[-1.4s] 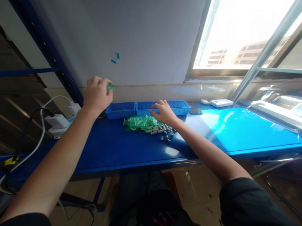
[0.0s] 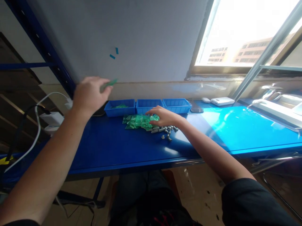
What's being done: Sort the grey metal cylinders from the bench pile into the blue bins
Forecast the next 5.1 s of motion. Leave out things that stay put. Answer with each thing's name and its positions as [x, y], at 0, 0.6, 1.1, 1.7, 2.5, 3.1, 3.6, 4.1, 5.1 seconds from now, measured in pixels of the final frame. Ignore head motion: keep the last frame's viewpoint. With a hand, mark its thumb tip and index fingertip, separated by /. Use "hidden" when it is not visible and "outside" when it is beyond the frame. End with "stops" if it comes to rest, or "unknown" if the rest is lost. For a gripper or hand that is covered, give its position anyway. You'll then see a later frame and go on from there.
blue plastic bin: [120, 108] [120, 108] [120, 108] [120, 108] [120, 108] [116, 114] [111, 118] [116, 115] [112, 117]
small green plastic bag: [154, 118] [151, 88] hidden hidden hidden hidden hidden hidden hidden
small green plastic bag: hidden [139, 122] [134, 113] hidden hidden hidden hidden hidden hidden
small green plastic bag: hidden hidden hidden [135, 120] [120, 100] hidden hidden hidden hidden
small green plastic bag: hidden hidden hidden hidden [142, 124] [140, 103] [118, 115] hidden hidden
small green plastic bag: hidden hidden hidden hidden hidden [120, 103] [120, 103] [125, 103] [98, 113]
left hand: [113, 88]/[108, 81] [142, 123]/[140, 118] [133, 111]/[137, 109] [136, 123]/[137, 112] [123, 98]/[121, 96] [111, 119]/[113, 119] [104, 116]/[103, 115] [129, 101]/[126, 101] [98, 105]/[101, 105]
right hand: [150, 123]/[145, 116] [156, 85]/[152, 84] [143, 109]/[142, 109] [146, 106]/[143, 105] [139, 131]/[136, 123] [145, 103]/[144, 104] [124, 117]/[124, 110] [124, 127]/[125, 121] [154, 110]/[153, 111]

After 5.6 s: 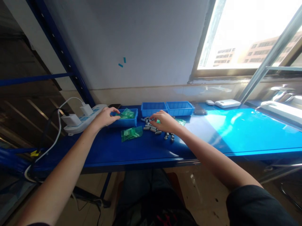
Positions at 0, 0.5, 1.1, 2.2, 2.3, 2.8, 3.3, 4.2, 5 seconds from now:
blue plastic bin: [124, 117] [126, 117] [129, 112] stops
large green plastic bag: [132, 133] [132, 133] [135, 130] [131, 110] [133, 114] [135, 127] [133, 120] [132, 108] hidden
small green plastic bag: [159, 122] [159, 122] [159, 122] [159, 122] [159, 122] [159, 122] [162, 121] [161, 119] [159, 107]
small green plastic bag: [180, 122] [180, 122] [180, 122] [180, 122] [173, 121] hidden hidden hidden hidden
left hand: [119, 117]/[118, 115] [120, 113]/[120, 113] [123, 107]/[124, 107] [131, 104]/[129, 105] [134, 107]/[131, 107] [136, 127]/[135, 123] unknown
right hand: [150, 122]/[149, 121] [140, 132]/[137, 123] [132, 126]/[131, 125] [168, 115]/[169, 109] [168, 122]/[168, 114] [162, 124]/[164, 118] [163, 124]/[164, 118] [163, 121]/[164, 118] [157, 106]/[159, 108]

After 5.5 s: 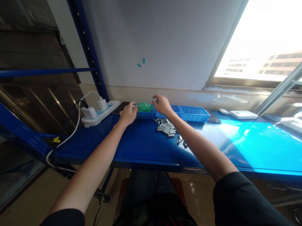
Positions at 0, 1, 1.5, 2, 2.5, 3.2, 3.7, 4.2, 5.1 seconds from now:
grey metal cylinder: hidden hidden hidden [155, 120] [162, 116] [169, 108] [169, 108] hidden hidden
grey metal cylinder: hidden hidden hidden hidden hidden [157, 118] [189, 91] hidden hidden
left hand: [136, 106]/[136, 104] [144, 109]/[144, 107] [151, 115]/[149, 106] [154, 123]/[156, 121] [162, 115]/[159, 115] [155, 119]/[155, 119] [159, 120]/[161, 117] [159, 121]/[157, 121] [161, 130]/[157, 129]
right hand: [152, 101]/[151, 97] [159, 118]/[157, 116] [173, 114]/[175, 111] [173, 113]/[173, 112] [164, 120]/[162, 117] [165, 119]/[165, 115] [187, 97]/[185, 92] [169, 116]/[169, 111] [172, 114]/[175, 108]

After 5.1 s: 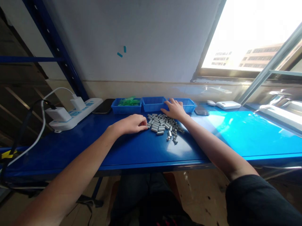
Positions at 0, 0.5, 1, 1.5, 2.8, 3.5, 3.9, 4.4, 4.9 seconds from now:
grey metal cylinder: [148, 126] [149, 113] [167, 89] hidden hidden hidden hidden hidden hidden
grey metal cylinder: hidden hidden hidden [146, 127] [184, 75] hidden hidden hidden hidden
grey metal cylinder: hidden hidden hidden hidden hidden [151, 116] [169, 83] hidden hidden
left hand: [149, 129]/[146, 128] [149, 114]/[147, 118] [148, 126]/[148, 124] [145, 127]/[147, 124] [151, 118]/[151, 113] [151, 116]/[150, 118] [156, 116]/[156, 110] [157, 119]/[161, 116] [149, 120]/[151, 119]
right hand: [161, 110]/[164, 104] [150, 119]/[149, 114] [167, 96]/[166, 87] [149, 122]/[148, 119] [170, 92]/[168, 89] [151, 119]/[150, 116] [166, 90]/[166, 91] [162, 106]/[165, 104] [162, 111]/[165, 110]

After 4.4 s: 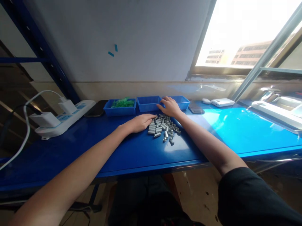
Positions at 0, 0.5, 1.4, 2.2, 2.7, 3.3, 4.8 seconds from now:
grey metal cylinder: hidden hidden [137, 121] [155, 96] hidden hidden hidden
grey metal cylinder: hidden hidden [136, 126] [136, 126] [144, 113] hidden hidden
left hand: [152, 119]/[156, 116] [144, 121]/[146, 119] [137, 113]/[142, 110] [141, 116]/[141, 109] [146, 116]/[143, 118] [144, 126]/[142, 125] [150, 125]/[147, 122]
right hand: [158, 106]/[160, 103] [157, 111]/[161, 110] [163, 92]/[160, 88] [155, 100]/[152, 96] [146, 116]/[144, 112] [155, 105]/[156, 100] [150, 116]/[147, 117]

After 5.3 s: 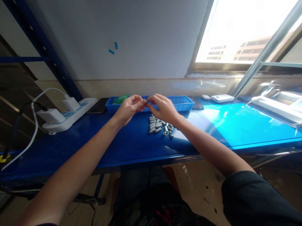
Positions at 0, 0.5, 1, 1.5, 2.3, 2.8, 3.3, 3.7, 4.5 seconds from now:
grey metal cylinder: hidden [154, 128] [146, 111] hidden hidden hidden hidden hidden hidden
grey metal cylinder: hidden hidden hidden hidden [153, 125] [149, 113] [145, 101] hidden hidden
grey metal cylinder: hidden hidden hidden hidden hidden hidden [153, 122] [149, 113] hidden
left hand: [147, 101]/[141, 101] [154, 133]/[149, 129] [147, 111]/[143, 103] [151, 128]/[148, 126] [152, 128]/[150, 125] [149, 114]/[147, 115] [152, 125]/[150, 122] [149, 113]/[148, 115] [149, 113]/[147, 114]
right hand: [148, 105]/[147, 103] [160, 98]/[161, 96] [146, 116]/[144, 113] [158, 98]/[160, 94] [160, 96]/[161, 91] [152, 112]/[151, 111] [155, 108]/[153, 104] [152, 115]/[150, 113] [151, 114]/[151, 112]

